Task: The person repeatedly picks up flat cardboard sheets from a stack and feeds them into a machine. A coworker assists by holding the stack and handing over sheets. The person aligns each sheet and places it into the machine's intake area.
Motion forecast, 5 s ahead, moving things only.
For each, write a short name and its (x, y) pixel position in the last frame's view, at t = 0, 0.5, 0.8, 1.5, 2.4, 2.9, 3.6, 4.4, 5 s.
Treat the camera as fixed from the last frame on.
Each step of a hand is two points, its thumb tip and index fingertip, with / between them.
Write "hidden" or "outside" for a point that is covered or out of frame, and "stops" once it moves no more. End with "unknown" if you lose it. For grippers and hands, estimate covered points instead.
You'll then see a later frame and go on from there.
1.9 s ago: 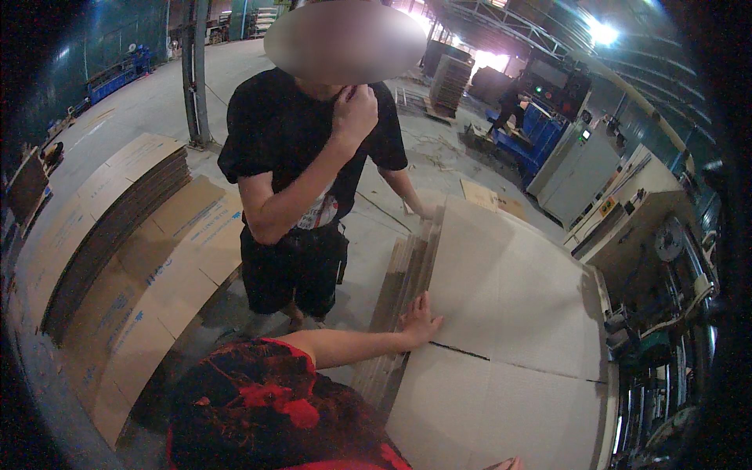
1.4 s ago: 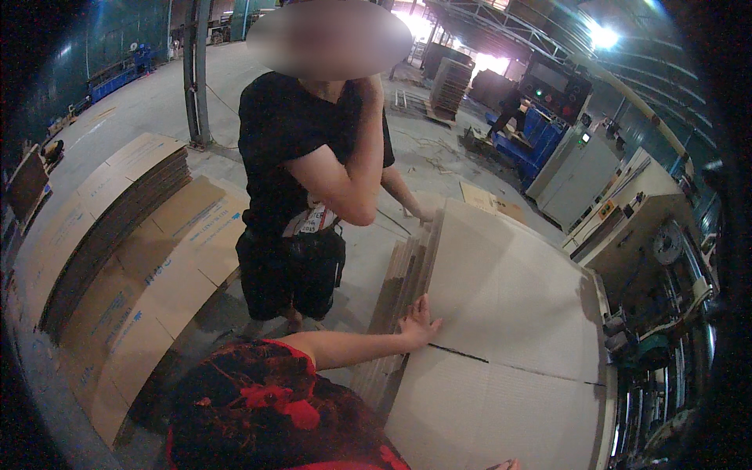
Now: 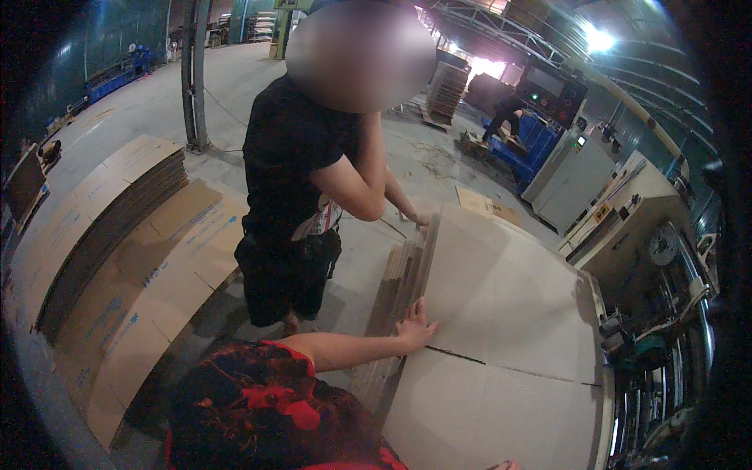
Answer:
left hand: (437, 325)/(419, 299) (440, 322)/(423, 296) (442, 323)/(424, 297) (446, 330)/(429, 301) (450, 330)/(433, 300) (453, 327)/(437, 297) (317, 70)/(302, 52) (308, 363)/(306, 350) (466, 303)/(480, 296)
right hand: (506, 466)/outside (507, 462)/(506, 461) (508, 460)/(518, 459) (515, 460)/(508, 464) (517, 456)/(514, 457) (520, 455)/(522, 454) (526, 456)/(520, 458) (523, 454)/(531, 450) (527, 453)/(529, 452)

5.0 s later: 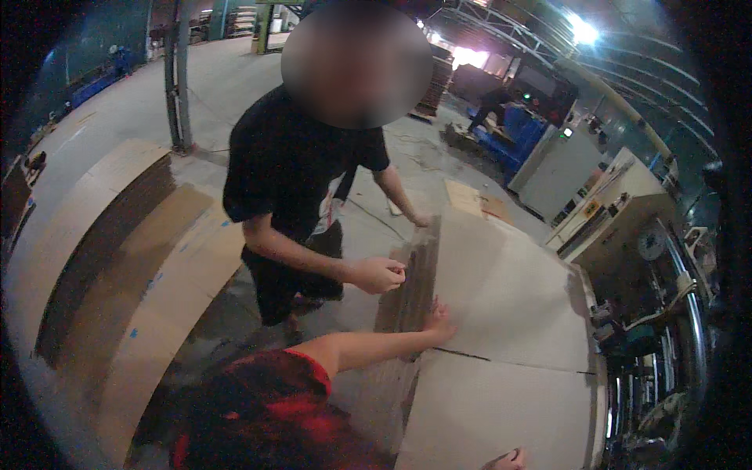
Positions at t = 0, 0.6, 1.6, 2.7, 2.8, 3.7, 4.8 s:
printed flat cardboard sheet: (510, 383) (520, 378) (482, 446) outside outside (505, 456) (513, 448)
left hand: (449, 308)/(464, 300) (453, 295)/(450, 292) (502, 249)/(493, 245) (435, 404)/(455, 421) (431, 416)/(450, 429) (429, 443)/(452, 468) outside
right hand: (516, 451)/(518, 449) outside unknown

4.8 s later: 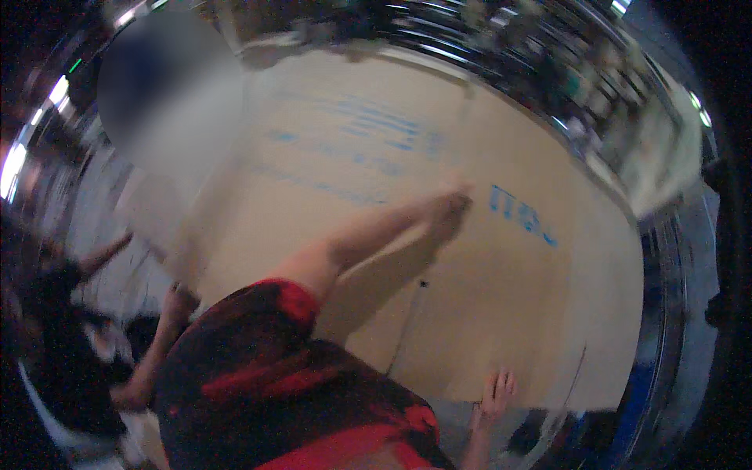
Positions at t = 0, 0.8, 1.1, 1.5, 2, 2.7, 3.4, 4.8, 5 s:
printed flat cardboard sheet: (382, 206) (420, 195) (455, 207) (334, 192) (365, 221) (382, 270) (394, 317) (369, 367) (386, 389)
left hand: (472, 191)/(466, 185) (453, 183)/(445, 188) (454, 172)/(440, 174) (426, 225)/(429, 212) (308, 338)/(327, 316) (279, 306)/(292, 293) (278, 272)/(279, 263) (270, 284)/(279, 260) (272, 297)/(279, 278)
right hand: (482, 388)/(493, 374) (484, 392)/(488, 377) (474, 391)/(481, 368) (487, 365)/(497, 342) (498, 386)/(504, 365) (502, 389)/(501, 366) (478, 358)/(481, 339) (508, 317)/(501, 299) (516, 322)/(506, 305)

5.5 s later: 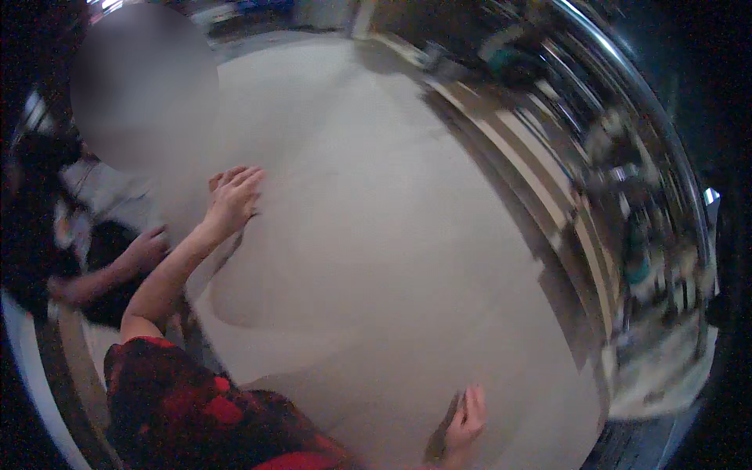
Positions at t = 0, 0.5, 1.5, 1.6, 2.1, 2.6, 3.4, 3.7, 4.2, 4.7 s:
printed flat cardboard sheet: (394, 276) (394, 276) (396, 242) (388, 248) (385, 276) (359, 273) (415, 341) (428, 339) (379, 237) (369, 231)
left hand: (255, 200)/(262, 176) (210, 211)/(215, 207) (225, 188)/(221, 190) (213, 183)/(212, 185) (195, 117)/(207, 122) (162, 126)/(169, 108) (254, 330)/(283, 335) (263, 330)/(292, 334) (273, 331)/(301, 335) (275, 329)/(301, 332)
right hand: (467, 405)/(473, 387) (458, 392)/(469, 377) (412, 456)/(429, 455) (412, 463)/(428, 463) outside outside outside outside outside/(392, 451) outside/(399, 447)

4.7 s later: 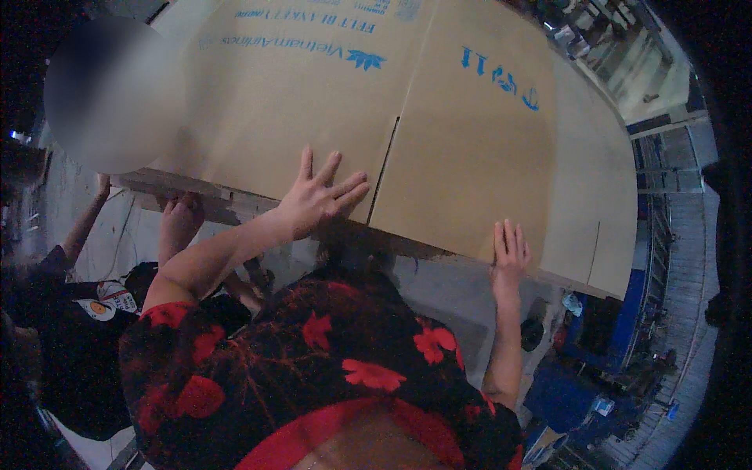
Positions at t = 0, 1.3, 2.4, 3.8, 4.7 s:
printed flat cardboard sheet: (347, 82) (420, 51) (353, 190) outside hidden
printed flat cardboard sheet: (593, 188) (593, 188) (593, 188) outside (326, 392)
left hand: (342, 206)/(365, 187) (249, 132)/(252, 113) (247, 193)/(243, 167) outside outside
right hand: (500, 260)/(500, 224) (514, 226)/(515, 197) (528, 212)/(520, 186) outside (504, 461)/(509, 454)

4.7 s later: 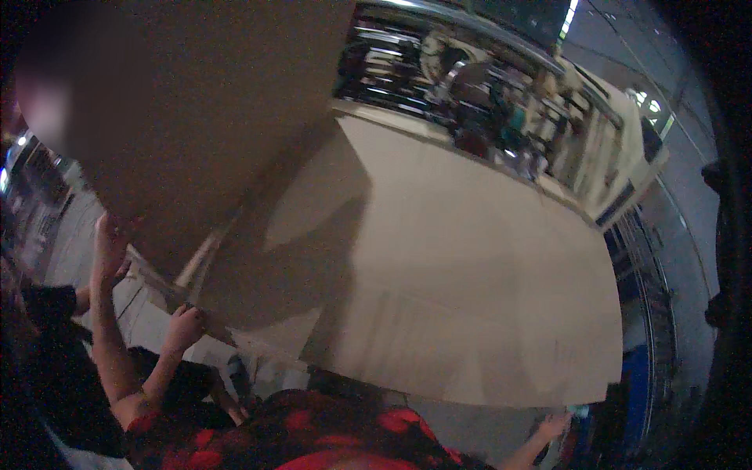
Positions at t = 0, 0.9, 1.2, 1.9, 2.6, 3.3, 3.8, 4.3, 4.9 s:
printed flat cardboard sheet: (376, 247) (405, 262) (376, 237) (381, 226) (383, 201) (383, 171) (396, 127) (393, 119) (342, 112)
left hand: (157, 247)/(158, 231) (322, 335)/(340, 318) (323, 330)/(342, 310) (305, 295)/(312, 274) (277, 261)/(280, 243) (292, 239)/(296, 221) (339, 161)/(341, 146) (347, 142)/(350, 124) (183, 265)/(174, 267)
right hand: (566, 412)/(568, 407) (524, 383)/(534, 368) (473, 370)/(471, 351) (480, 354)/(477, 337) (482, 331)/(472, 309) (492, 304)/(481, 280) (495, 209)/(485, 190) (493, 175)/(483, 154) (444, 291)/(446, 277)

